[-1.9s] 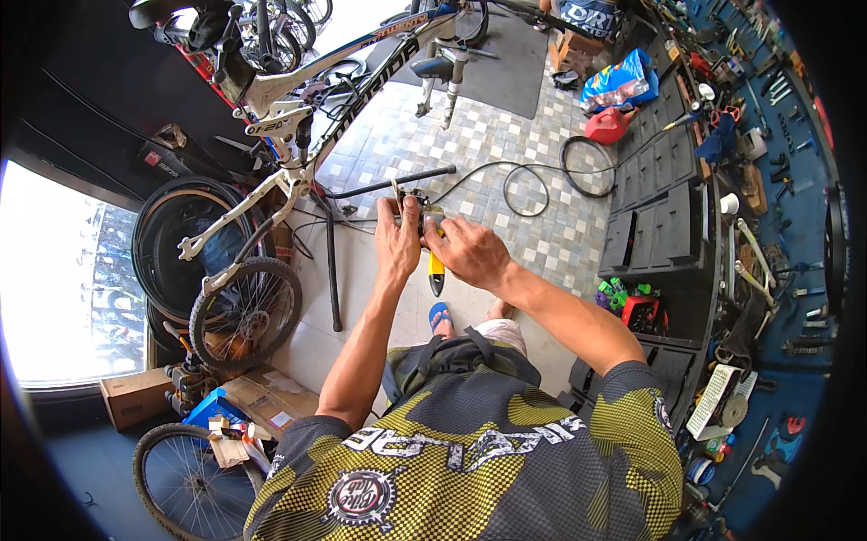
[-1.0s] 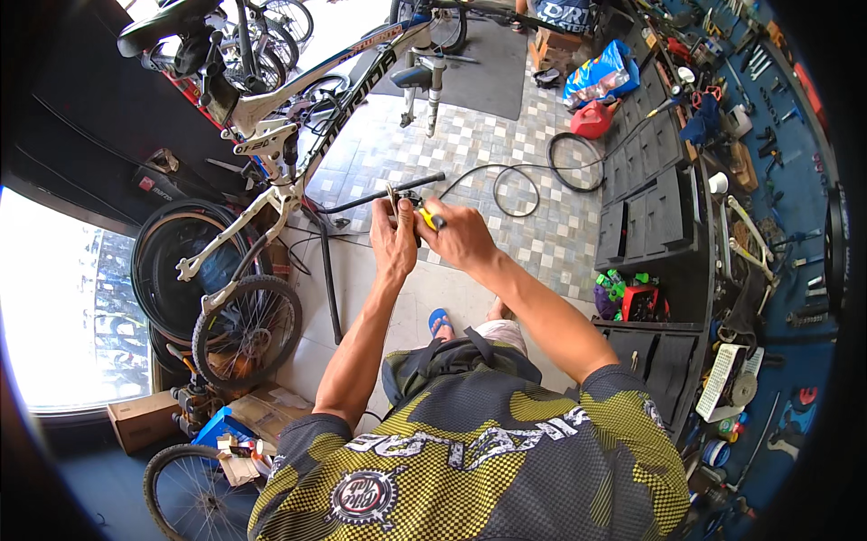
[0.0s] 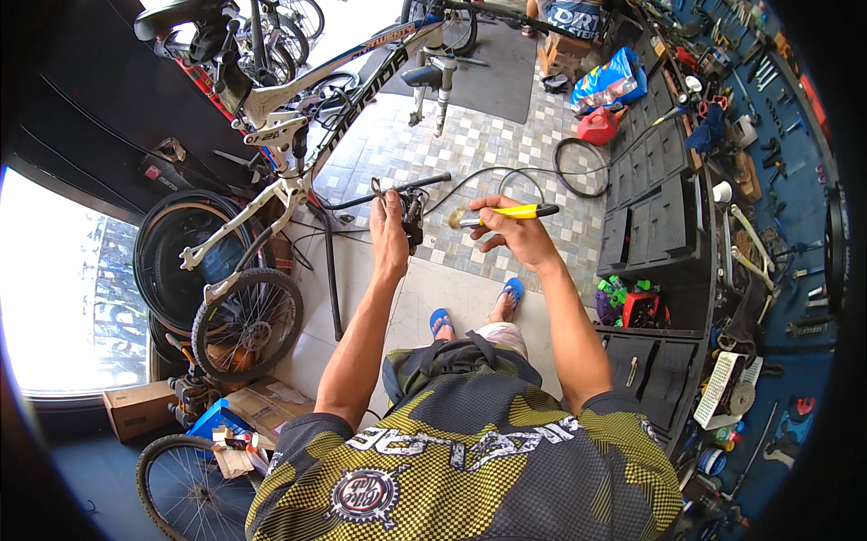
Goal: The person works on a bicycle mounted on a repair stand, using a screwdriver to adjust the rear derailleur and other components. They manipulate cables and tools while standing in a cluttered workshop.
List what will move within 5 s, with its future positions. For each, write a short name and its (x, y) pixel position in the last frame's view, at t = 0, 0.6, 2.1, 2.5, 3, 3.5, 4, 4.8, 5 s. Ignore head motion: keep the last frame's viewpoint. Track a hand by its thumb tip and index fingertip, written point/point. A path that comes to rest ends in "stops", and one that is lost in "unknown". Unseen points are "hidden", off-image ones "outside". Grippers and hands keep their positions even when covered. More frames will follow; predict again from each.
yellow-handled brush: (504, 214) (442, 218) (455, 217) (451, 223) (502, 197) (465, 211) (471, 231) (472, 233) (462, 238)
black and silver shifter and brake lever assembly: (408, 216) (411, 217) (413, 214) (414, 216) (411, 224) (419, 234) (428, 228) (426, 234) (426, 237)
left hand: (388, 191)/(401, 208) (390, 195)/(404, 205) (407, 199)/(401, 209) (396, 198)/(401, 200) (383, 191)/(406, 212) (414, 208)/(409, 226) (426, 214)/(416, 221) (416, 211)/(415, 229) (424, 216)/(417, 227)
right hand: (485, 207)/(474, 207) (432, 233)/(429, 218) (440, 224)/(446, 214) (438, 237)/(444, 223) (481, 202)/(481, 186) (452, 218)/(448, 206) (457, 237)/(450, 224) (454, 235)/(451, 221) (450, 239)/(448, 225)

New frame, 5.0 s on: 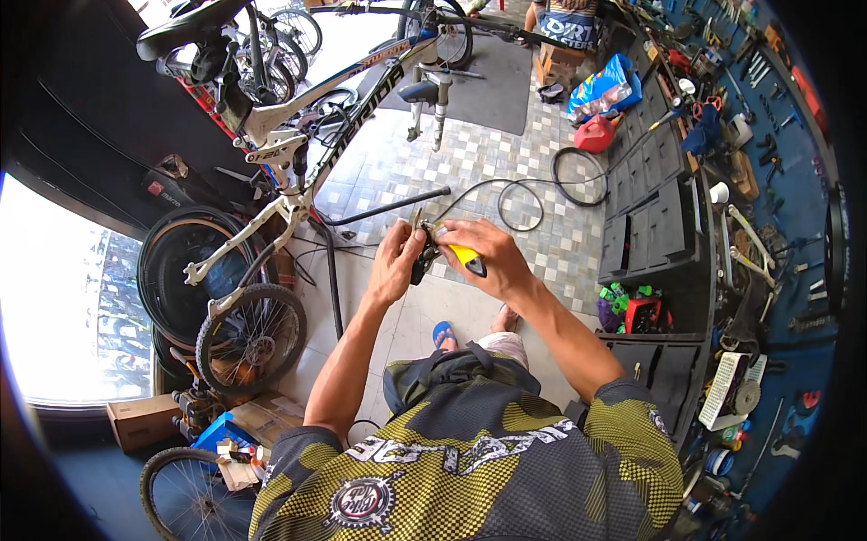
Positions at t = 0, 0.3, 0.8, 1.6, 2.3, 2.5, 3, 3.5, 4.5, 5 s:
yellow-handled brush: (459, 252) (506, 218) (476, 232) (489, 240) (486, 263) (499, 243) (496, 245) (483, 257) (491, 222) (434, 205)
black and silver shifter and brake lever assembly: (424, 252) (421, 254) (437, 262) (435, 259) (449, 284) (447, 280) (445, 275) (456, 281) (386, 244) (390, 247)
left hand: (422, 231)/(415, 241) (421, 271)/(416, 245) (426, 286)/(422, 273) (426, 288)/(422, 278) (433, 285)/(435, 259) (432, 282)/(433, 257) (427, 281)/(428, 254) (439, 279)/(440, 264) (372, 235)/(373, 225) (375, 236)/(374, 230)
right hand: (447, 253)/(445, 239) (487, 222)/(490, 218) (460, 244)/(467, 232) (472, 245)/(472, 228) (477, 283)/(469, 272) (478, 262)/(475, 251) (477, 259)/(470, 245) (476, 272)/(471, 258) (473, 225)/(475, 215) (419, 212)/(418, 205)

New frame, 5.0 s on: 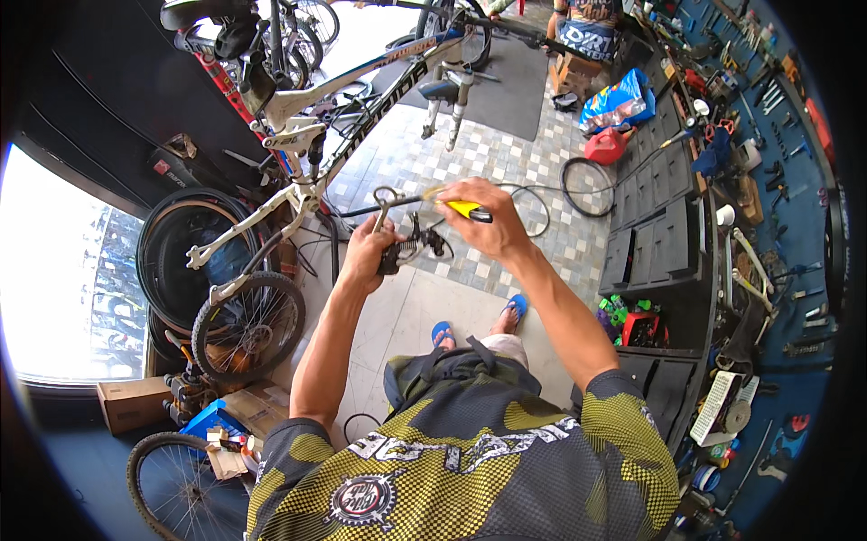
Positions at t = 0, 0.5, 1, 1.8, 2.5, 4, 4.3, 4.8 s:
yellow-handled brush: (459, 207) (467, 202) (467, 231) (517, 209) (453, 225) (432, 250) (436, 263) (465, 221)
black and silver shifter and brake lever assembly: (406, 245) (418, 248) (415, 239) (387, 246) (391, 235) (390, 224) (392, 230) (365, 245)
left hand: (392, 233)/(391, 226) (399, 238)/(392, 226) (399, 231)/(391, 222) (374, 235)/(369, 230) (381, 228)/(386, 220) (374, 223)/(372, 210) (377, 230)/(378, 216) (365, 236)/(371, 224)
right hand: (444, 213)/(443, 205) (451, 207)/(452, 199) (448, 234)/(448, 223) (501, 198)/(496, 199) (433, 222)/(435, 216) (421, 249)/(419, 231) (430, 263)/(417, 245) (434, 229)/(439, 224)

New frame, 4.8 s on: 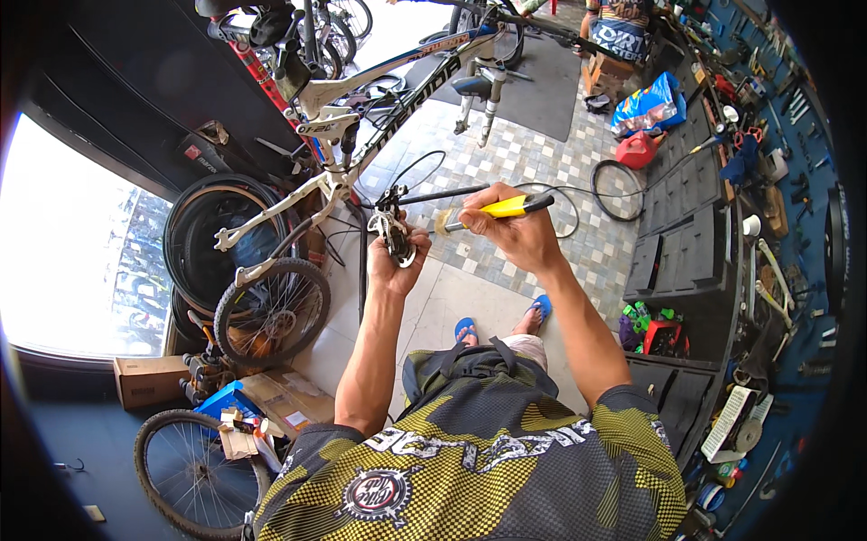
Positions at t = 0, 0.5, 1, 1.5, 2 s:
yellow-handled brush: (494, 211) (449, 235) (458, 246) (454, 213) (456, 236)
black and silver shifter and brake lever assembly: (394, 233) (405, 240) (413, 235) (412, 234) (407, 228)
left hand: (394, 224)/(402, 213) (400, 232)/(411, 220) (405, 230)/(418, 221) (400, 226)/(407, 218) (398, 220)/(407, 212)
right hand: (463, 217)/(469, 214) (422, 224)/(448, 229) (430, 231)/(454, 235) (426, 218)/(449, 223) (429, 236)/(446, 234)

